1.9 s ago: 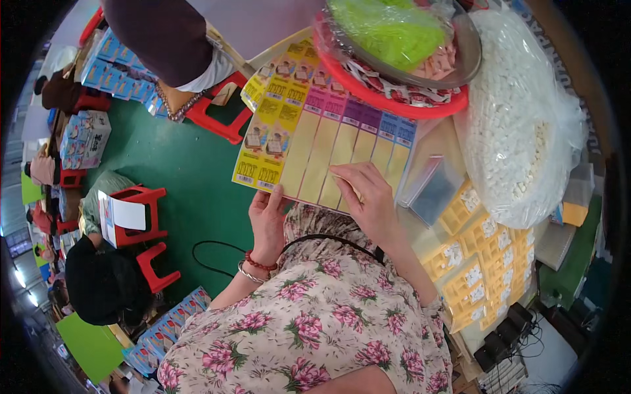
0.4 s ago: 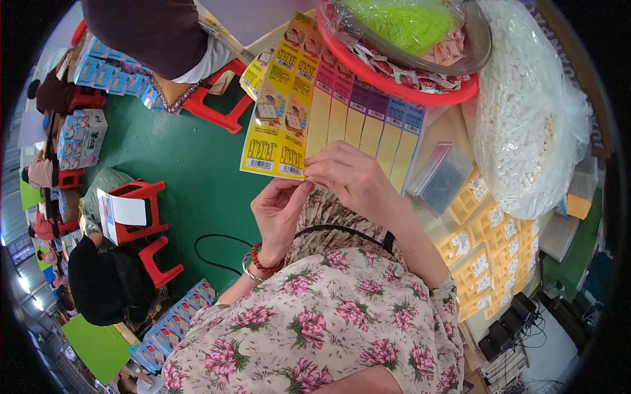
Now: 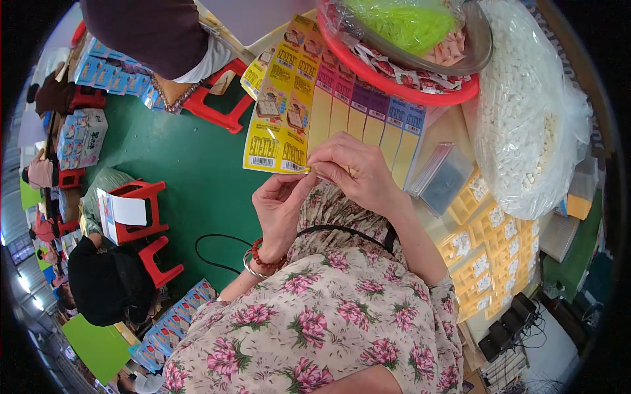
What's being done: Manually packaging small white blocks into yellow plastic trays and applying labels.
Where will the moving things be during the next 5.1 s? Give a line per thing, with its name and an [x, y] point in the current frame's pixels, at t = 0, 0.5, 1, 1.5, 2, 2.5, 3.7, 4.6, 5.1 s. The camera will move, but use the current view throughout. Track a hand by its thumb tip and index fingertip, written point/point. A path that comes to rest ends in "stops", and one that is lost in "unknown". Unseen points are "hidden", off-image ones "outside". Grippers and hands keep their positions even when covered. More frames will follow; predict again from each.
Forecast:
multicolored sticker sheet: [331, 118] [330, 119] [330, 120] [334, 134] [344, 123] stops
yellow label strip: [297, 123] [297, 123] [295, 123] [321, 117] [379, 201] [411, 192] [433, 184] [463, 192] [462, 191]
left hand: [309, 180]/[306, 173] [304, 184]/[304, 179] [306, 183]/[303, 176] [298, 186]/[297, 185] [308, 161]/[328, 180] [379, 162]/[385, 159] [396, 151]/[393, 136] [431, 169]/[422, 164] [428, 164]/[421, 158]
right hand: [319, 168]/[318, 161] [325, 179]/[319, 170] [321, 180]/[313, 169] [351, 116]/[348, 106] [384, 202]/[381, 197] [420, 188]/[385, 187] [453, 225]/[455, 219] [457, 192]/[465, 196] [453, 192]/[459, 199]

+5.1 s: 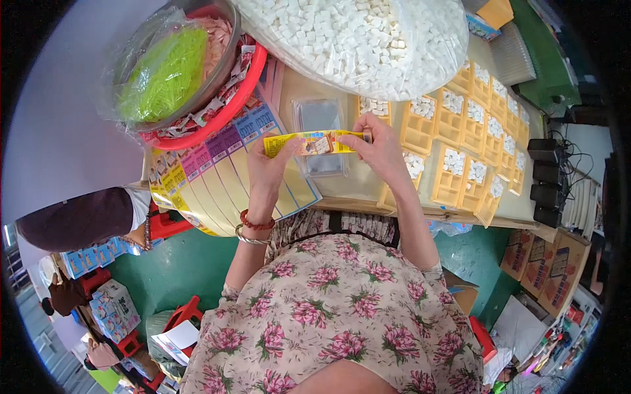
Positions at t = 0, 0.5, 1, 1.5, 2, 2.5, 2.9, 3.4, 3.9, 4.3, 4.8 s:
yellow label strip: [317, 144] [320, 157] [319, 156] [395, 186] [393, 185] [319, 142] [310, 136] [296, 130] [298, 121] stops
clear plastic lid: [320, 138] [323, 153] [329, 160] [396, 187] [395, 185] [320, 140] [320, 133] [306, 129] [309, 113] [307, 118] [301, 120]
left hand: [297, 142]/[291, 142] [297, 152]/[292, 148] [297, 151]/[285, 147] [386, 183]/[378, 177] [383, 182]/[373, 175] [303, 141]/[291, 141] [301, 137]/[272, 124] [296, 143]/[256, 123] [317, 150]/[311, 124] [295, 135]/[287, 111] [171, 61]/[174, 40]
right hand: [343, 138]/[357, 136] [346, 157]/[349, 157] [353, 149]/[353, 146] [418, 184]/[425, 188] [420, 183]/[426, 187] [341, 132]/[355, 130] [333, 130]/[349, 122] [315, 124]/[333, 122] [314, 116]/[333, 110] [357, 122]/[369, 106] [371, 149]/[373, 140]

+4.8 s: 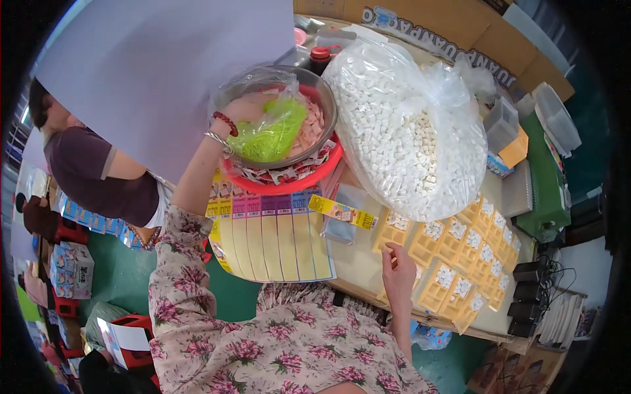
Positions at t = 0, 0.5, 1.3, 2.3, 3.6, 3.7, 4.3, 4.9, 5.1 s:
bunch of green plastic sticks: hidden hidden [261, 81] [240, 77] [393, 270] [393, 273] [429, 262] [418, 264] [418, 267]
left hand: [268, 116]/[277, 99] [276, 102]/[281, 86] [263, 75]/[261, 69] [243, 60]/[244, 66] [403, 255]/[403, 261] [407, 256]/[406, 261] [446, 247]/[442, 253] [437, 252]/[432, 252] [433, 251]/[428, 258]
right hand: [387, 252]/[390, 246] [375, 264]/[377, 259] [363, 274]/[364, 271] [353, 276]/[355, 273] [417, 267]/[421, 258] [417, 266]/[421, 259] [451, 259]/[449, 262] [445, 268]/[439, 270] [445, 269]/[440, 271]

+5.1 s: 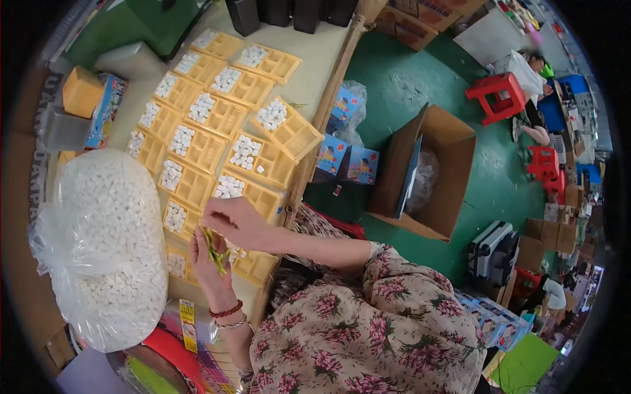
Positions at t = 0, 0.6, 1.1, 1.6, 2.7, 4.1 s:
bunch of green plastic sticks: [215, 249] [225, 272] [212, 236] [207, 225] [235, 203] [245, 206]
left hand: [193, 230]/[203, 236] [204, 252]/[213, 252] [190, 219]/[198, 221] [183, 206]/[194, 205] [215, 181]/[226, 186] [227, 173]/[251, 183]
right hand: [207, 221]/[212, 224] [241, 34]/[244, 37] [199, 198]/[201, 196] [206, 185]/[208, 187] [225, 180]/[231, 180] [245, 169]/[243, 172]

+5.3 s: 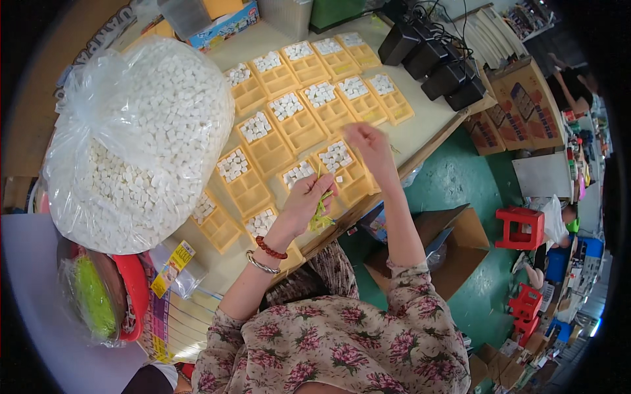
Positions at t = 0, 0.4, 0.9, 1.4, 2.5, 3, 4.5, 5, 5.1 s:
bunch of green plastic sticks: [320, 207] [318, 211] [310, 201] [323, 211] [306, 203] [301, 201] [296, 200] [248, 190] [250, 192]
left hand: [330, 173]/[334, 190] [330, 176]/[335, 194] [311, 164]/[321, 176] [325, 174]/[331, 182] [300, 166]/[307, 178] [292, 166]/[301, 176] [269, 157]/[284, 170] [227, 158]/[238, 164] [227, 158]/[239, 165]
right hand: [356, 129]/[357, 130] [353, 120]/[352, 126] [338, 148]/[336, 141] [336, 186]/[335, 189] [326, 207]/[327, 206] [367, 184]/[366, 186] [306, 191]/[307, 198] [317, 135]/[328, 139] [318, 133]/[330, 134]

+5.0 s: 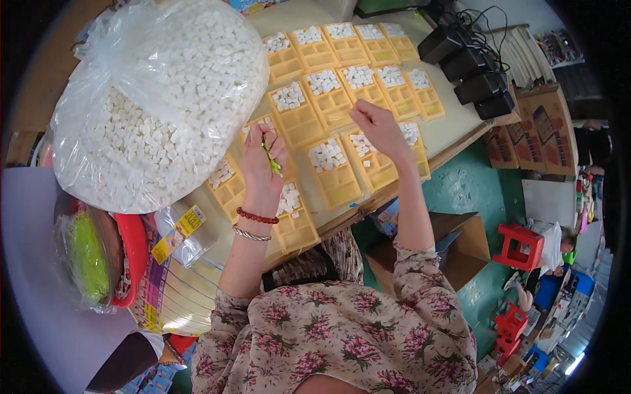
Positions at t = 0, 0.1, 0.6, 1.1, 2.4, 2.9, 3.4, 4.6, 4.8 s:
bunch of green plastic sticks: [272, 161] [274, 162] [277, 168] [280, 174] [276, 172] [279, 174] [280, 163] [317, 173] [324, 175]
left hand: [254, 123]/[266, 131] [255, 124]/[267, 133] [265, 127]/[281, 140] [256, 133]/[270, 142] [249, 134]/[265, 144] [255, 136]/[270, 145] [250, 128]/[267, 136] [321, 143]/[330, 158] [319, 152]/[332, 167]
right hand: [350, 115]/[360, 121] [350, 114]/[361, 117] [296, 150]/[296, 147] [313, 123]/[317, 121] [310, 64]/[312, 67] [329, 54]/[330, 54] [293, 169]/[300, 168] [327, 152]/[322, 144] [330, 161]/[327, 157]

